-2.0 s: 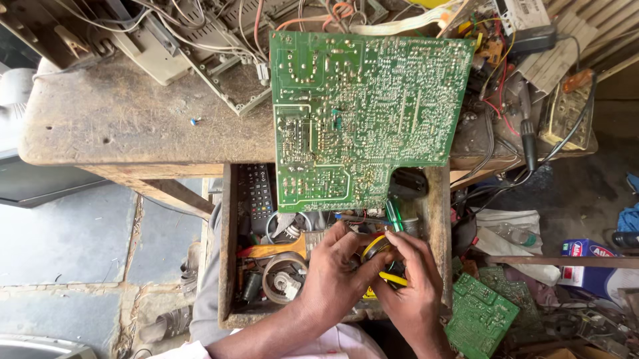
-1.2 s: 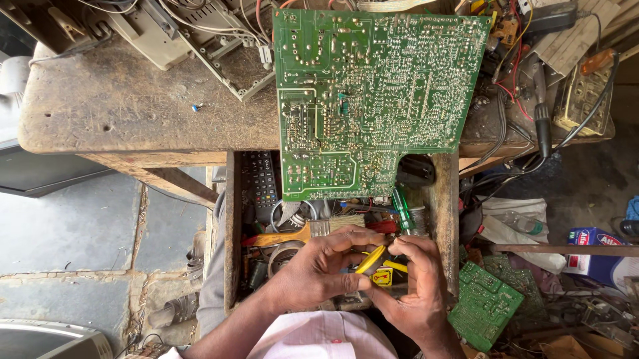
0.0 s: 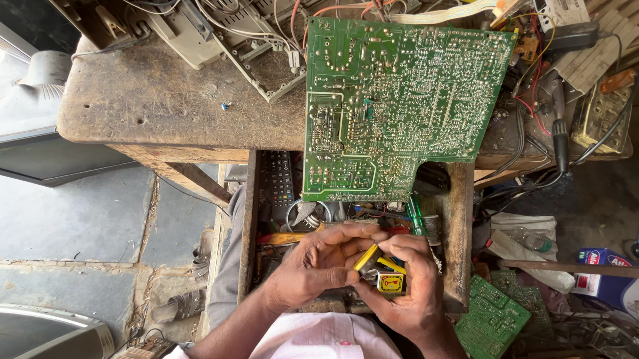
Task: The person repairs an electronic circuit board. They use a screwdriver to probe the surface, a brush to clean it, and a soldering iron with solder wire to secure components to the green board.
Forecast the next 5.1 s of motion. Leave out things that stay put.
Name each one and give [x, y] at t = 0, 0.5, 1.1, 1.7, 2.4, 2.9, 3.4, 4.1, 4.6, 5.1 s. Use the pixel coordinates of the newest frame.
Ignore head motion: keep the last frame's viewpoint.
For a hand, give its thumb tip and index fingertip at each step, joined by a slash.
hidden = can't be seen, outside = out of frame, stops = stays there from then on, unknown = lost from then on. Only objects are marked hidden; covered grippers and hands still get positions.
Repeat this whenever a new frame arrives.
round tin of yellow flux paste: [365, 257] [359, 250] [361, 247] [358, 252] [356, 258] hidden hidden [334, 246] [341, 252] [354, 246]
round metal tin lid: [370, 261] [364, 252] [366, 248] [364, 255] [362, 262] hidden hidden [490, 189] [511, 120] [504, 131]
left hand: [356, 278]/[375, 227] [358, 235]/[365, 251] [359, 235]/[355, 255] [359, 246]/[369, 237] [353, 252]/[358, 245] [353, 264]/[357, 256] [347, 269]/[347, 270] [320, 225]/[345, 224] [344, 275]/[351, 234] [357, 271]/[357, 232]
right hand: [353, 279]/[396, 244] [355, 272]/[375, 231] [363, 267]/[375, 227] [351, 280]/[379, 235] [342, 284]/[369, 241] [331, 286]/[361, 243] [332, 296]/[353, 256] [471, 200]/[497, 197] [492, 137]/[525, 120] [420, 260]/[429, 259]

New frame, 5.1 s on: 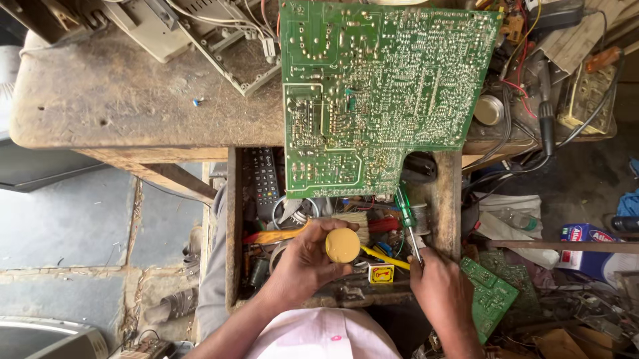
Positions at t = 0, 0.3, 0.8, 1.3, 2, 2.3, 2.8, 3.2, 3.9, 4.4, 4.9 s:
round tin of yellow flux paste: [342, 245] [334, 244] [344, 246] [344, 248] [225, 179] [117, 120] [126, 117] stops
green-handled screwdriver: [409, 226] [467, 211] [468, 282] [455, 286] [436, 260] [456, 260] [409, 274] [387, 264] [383, 262] [379, 255] [390, 249]
left hand: [347, 271]/[345, 231] [342, 267]/[340, 228] [352, 268]/[348, 227] [354, 270]/[349, 227] [250, 189]/[212, 157] [159, 133]/[90, 99] [180, 155]/[115, 128] [190, 162]/[121, 130] [193, 161]/[125, 130] stops
right hand: [410, 253]/[419, 252] [465, 251]/[453, 253] [387, 260]/[397, 252] [380, 264]/[389, 254] [433, 239]/[440, 229] [422, 240]/[429, 228] [362, 215]/[366, 211] [343, 208]/[346, 202] [342, 207]/[344, 199] [334, 204]/[336, 194] [338, 204]/[340, 194]

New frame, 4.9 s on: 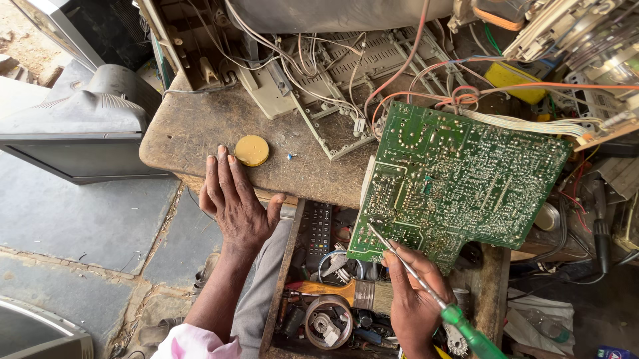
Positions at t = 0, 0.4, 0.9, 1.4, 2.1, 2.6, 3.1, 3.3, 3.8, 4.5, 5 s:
green-handled screwdriver: [448, 311] [454, 325] [430, 297] stops
soldering iron with black handle: [600, 227] [596, 236] [592, 245] [625, 251] [515, 311] [524, 308] [551, 324] [522, 323] [461, 300] [455, 296] [456, 294]
left hand: [280, 194]/[231, 156] [272, 192]/[228, 155] [309, 242]/[301, 213] [336, 250]/[333, 233] [340, 250]/[338, 232] [329, 248]/[322, 226] [330, 262]/[261, 150] [333, 232]/[267, 106] [342, 246]/[328, 215] [351, 261]/[351, 246] [350, 259]/[351, 246]
right hand: [394, 259]/[397, 250] [429, 308]/[423, 299] [576, 263]/[604, 265] [619, 268]/[629, 272] [533, 330]/[527, 320] [539, 327]/[523, 335] outside/[572, 340] [538, 353]/[544, 335] [467, 324]/[483, 309] [454, 329]/[467, 310] [452, 323]/[465, 306]

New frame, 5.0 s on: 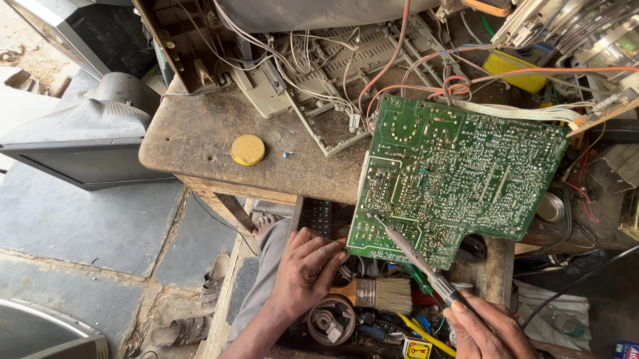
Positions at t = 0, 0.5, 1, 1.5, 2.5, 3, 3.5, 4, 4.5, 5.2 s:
soldering iron with black handle: [442, 287] [444, 284] [441, 288] [442, 288] [446, 281] [463, 283] [579, 295] [588, 304] [561, 319] [433, 285]
left hand: [344, 255]/[345, 242] [345, 256]/[346, 241] [344, 256]/[346, 241] [344, 256]/[345, 242] [345, 255]/[346, 240] [344, 253]/[346, 239] [328, 253]/[330, 240] [323, 249]/[321, 238] [335, 253]/[334, 242] [344, 256]/[346, 241]
right hand: [449, 316]/[460, 300] [459, 317]/[468, 297] [448, 316]/[459, 302] [450, 317]/[462, 302] [463, 307]/[469, 287] [485, 328]/[483, 302] [582, 326]/[603, 319] [586, 326]/[611, 326] [524, 312]/[547, 306] [442, 317]/[458, 301]

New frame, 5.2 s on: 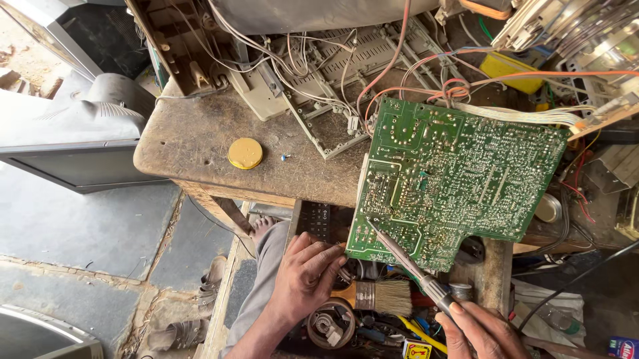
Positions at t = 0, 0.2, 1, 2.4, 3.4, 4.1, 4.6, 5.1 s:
soldering iron with black handle: [432, 288] [427, 291] [422, 296] [433, 297] [446, 288] [439, 287] [436, 291] [457, 295]
right hand: [442, 320]/[458, 304] [433, 330]/[444, 310] [423, 329]/[431, 308] [437, 331]/[448, 315] [467, 317]/[474, 297] [460, 323]/[468, 301] [450, 326]/[456, 306] [474, 328]/[481, 313]

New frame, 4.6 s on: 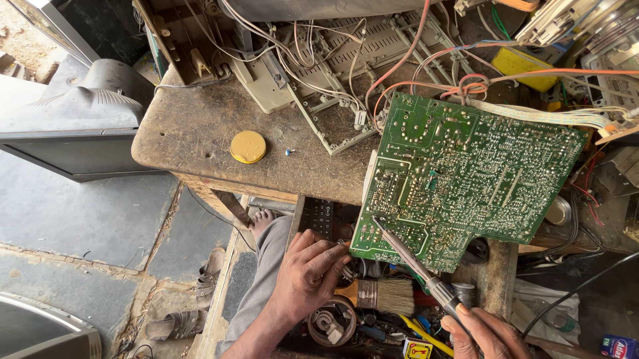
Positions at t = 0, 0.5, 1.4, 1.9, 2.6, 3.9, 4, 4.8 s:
soldering iron with black handle: [440, 291] [461, 295] [439, 298] [444, 297] [443, 290] [455, 288] [455, 289] [454, 283]
right hand: [454, 326]/[461, 306] [477, 328]/[484, 313] [443, 334]/[458, 315] [455, 333]/[466, 315] [446, 326]/[453, 314] [475, 313]/[478, 295] [477, 320]/[479, 300] [477, 308]/[477, 292]

